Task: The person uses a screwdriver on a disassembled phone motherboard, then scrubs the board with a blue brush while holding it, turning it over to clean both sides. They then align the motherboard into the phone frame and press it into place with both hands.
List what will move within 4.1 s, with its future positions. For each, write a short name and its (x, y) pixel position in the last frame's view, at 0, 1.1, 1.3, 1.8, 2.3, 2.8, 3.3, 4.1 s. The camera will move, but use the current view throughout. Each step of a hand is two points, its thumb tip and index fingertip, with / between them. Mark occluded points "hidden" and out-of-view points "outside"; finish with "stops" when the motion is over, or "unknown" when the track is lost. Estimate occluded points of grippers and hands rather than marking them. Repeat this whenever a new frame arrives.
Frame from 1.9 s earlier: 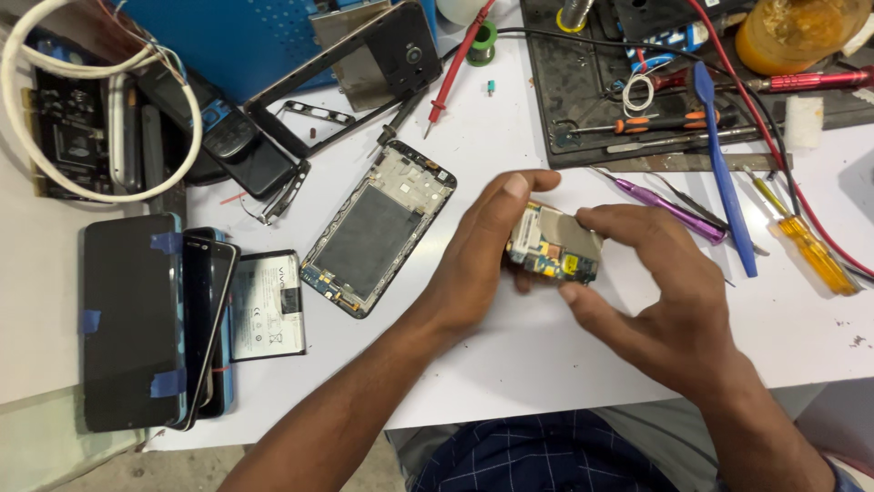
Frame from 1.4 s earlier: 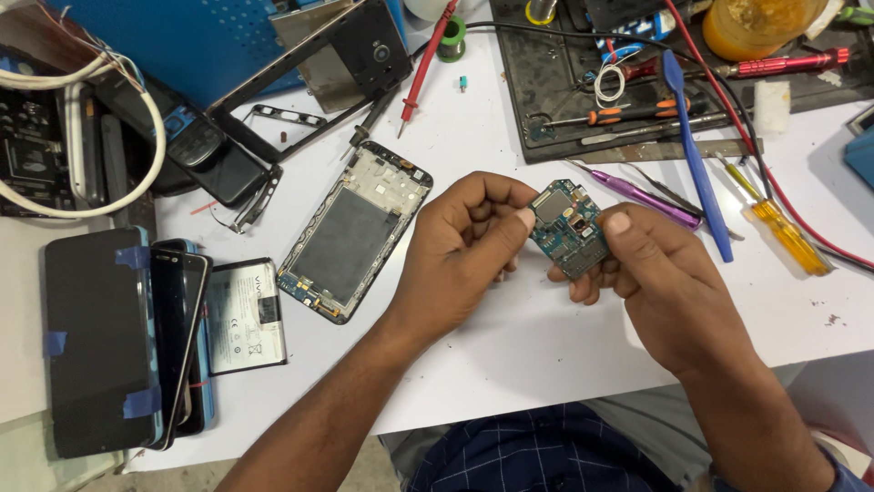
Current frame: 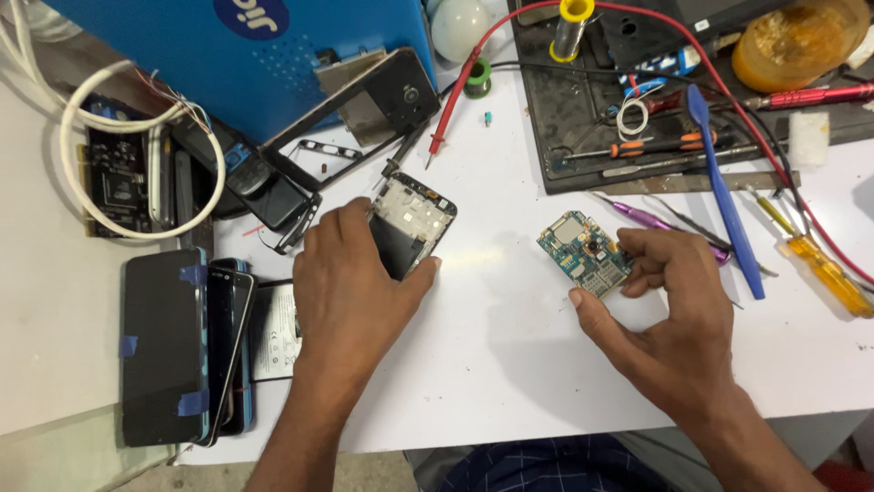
blue phone motherboard: (584, 254) (598, 248) (598, 247) (600, 246) (600, 246) (612, 241) stops
open phone frame with screen: (393, 246) (478, 280) (482, 280) (491, 299) (498, 289) (485, 279) (436, 269) (495, 277)
left hand: (428, 267)/(360, 204) (438, 252)/(406, 218) (464, 264)/(434, 227) (466, 271)/(455, 258) (535, 334)/(460, 244) (517, 304)/(438, 219) (427, 261)/(441, 238) (512, 313)/(457, 220)
right hand: (579, 295)/(625, 244) (593, 287)/(637, 239) (592, 285)/(637, 236) (595, 285)/(638, 236) (596, 284)/(638, 237) (607, 280)/(650, 234) stops

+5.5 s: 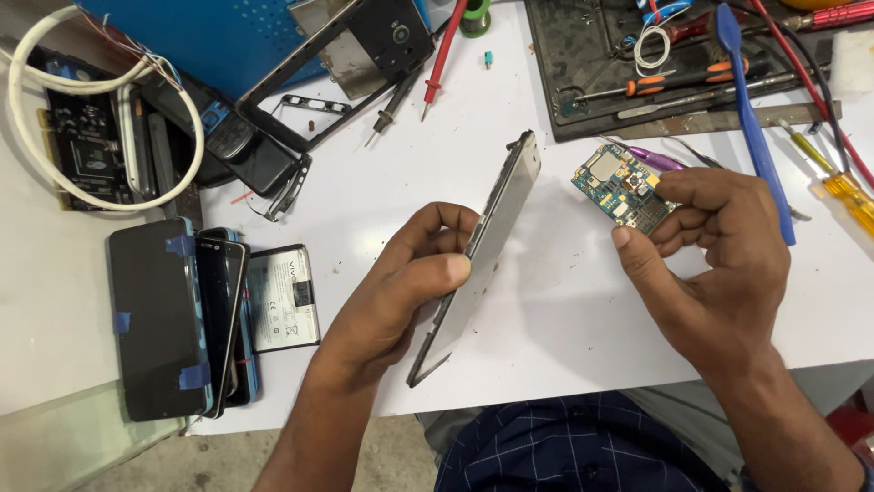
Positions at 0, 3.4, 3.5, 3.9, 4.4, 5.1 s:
blue phone motherboard: (624, 193) (575, 216) (577, 216) (570, 213) (571, 218) (568, 227)
open phone frame with screen: (475, 260) (527, 264) (527, 264) (526, 262) (525, 276) (530, 284)
left hand: (462, 268)/(482, 232) (290, 179)/(266, 53) (322, 169)/(309, 38) (500, 217)/(515, 165) (509, 262)/(519, 178) (487, 247)/(518, 177)
right hand: (623, 229)/(670, 194) (582, 256)/(618, 198) (584, 258)/(620, 199) (585, 256)/(620, 195) (586, 256)/(617, 189) (585, 265)/(611, 198)

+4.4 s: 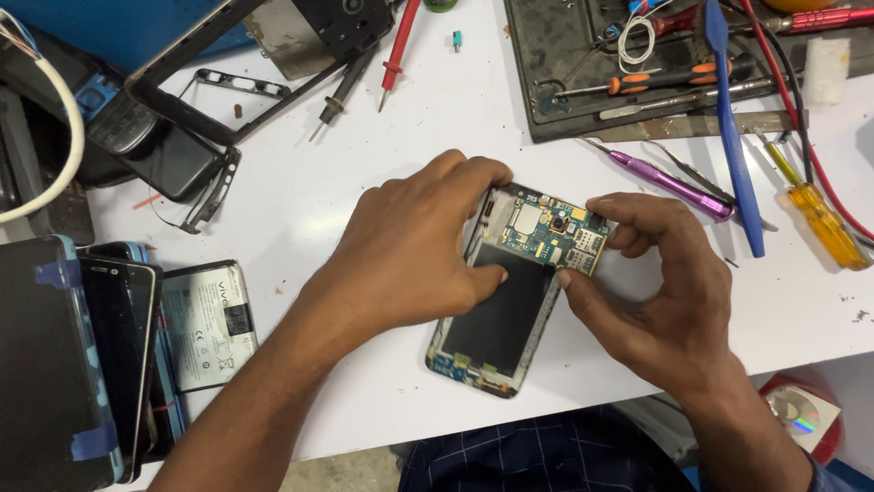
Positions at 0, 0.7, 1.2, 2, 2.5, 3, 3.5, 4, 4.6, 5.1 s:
blue phone motherboard: (553, 234) (550, 243) (539, 242) (523, 235) stops
left hand: (486, 280)/(495, 186) (464, 266)/(496, 187) (463, 261)/(495, 186) (459, 230)/(485, 183) (462, 226)/(479, 199) (460, 224)/(472, 203) (466, 223)/(471, 205) stops
right hand: (566, 273)/(605, 206) (565, 282)/(598, 215) (554, 281)/(588, 218) (542, 276)/(567, 217) (541, 275)/(567, 219) stops

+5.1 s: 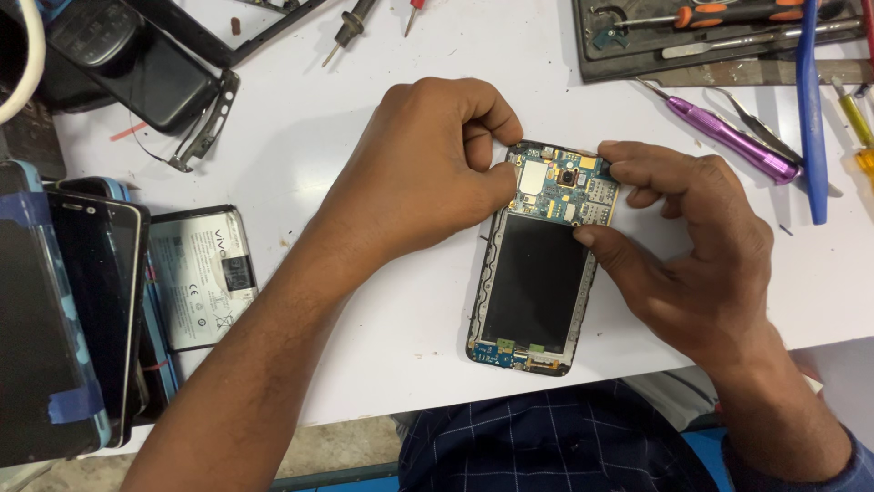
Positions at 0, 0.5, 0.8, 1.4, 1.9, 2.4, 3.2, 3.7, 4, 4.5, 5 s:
right hand: (577, 235)/(623, 175) (575, 236)/(624, 178) (578, 234)/(627, 176) (580, 230)/(623, 177) (573, 231)/(611, 178) (574, 231)/(614, 182) (574, 232)/(614, 180) (571, 234)/(612, 178) (572, 232)/(614, 180) (572, 232)/(612, 180) (569, 233)/(607, 184)

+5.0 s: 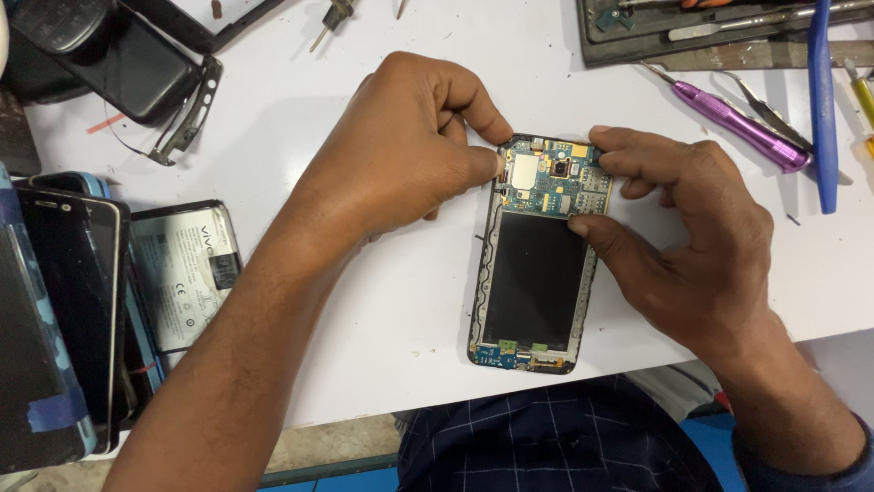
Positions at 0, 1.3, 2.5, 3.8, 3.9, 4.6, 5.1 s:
left hand: (489, 167)/(492, 144) (484, 193)/(490, 150) (491, 199)/(486, 154) (488, 202)/(487, 156) (487, 203)/(486, 157) (499, 203)/(489, 155) (482, 201)/(486, 154)

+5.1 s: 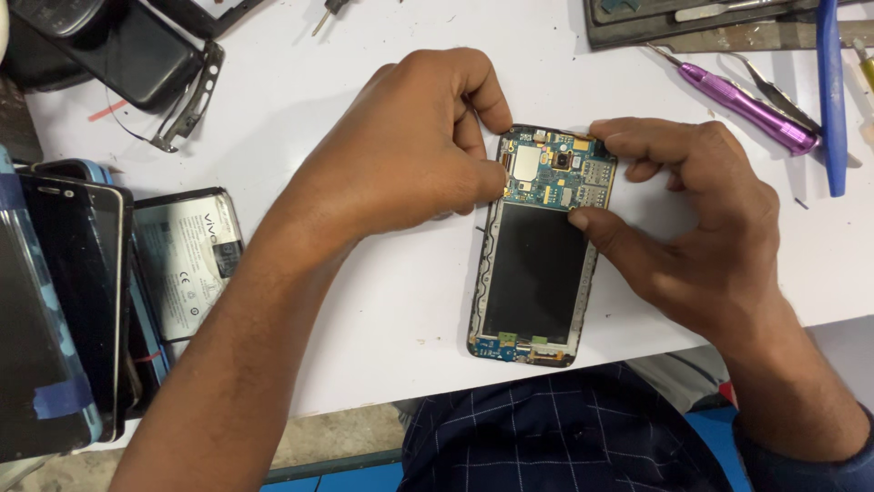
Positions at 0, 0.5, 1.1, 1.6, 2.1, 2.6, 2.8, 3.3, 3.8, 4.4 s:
left hand: (487, 185)/(491, 138) (476, 189)/(486, 138) (477, 191)/(488, 137) (477, 191)/(484, 137) (476, 185)/(484, 137) (475, 188)/(484, 139) (478, 185)/(483, 140) (477, 183)/(483, 138) (476, 188)/(463, 185) (475, 188)/(466, 186)

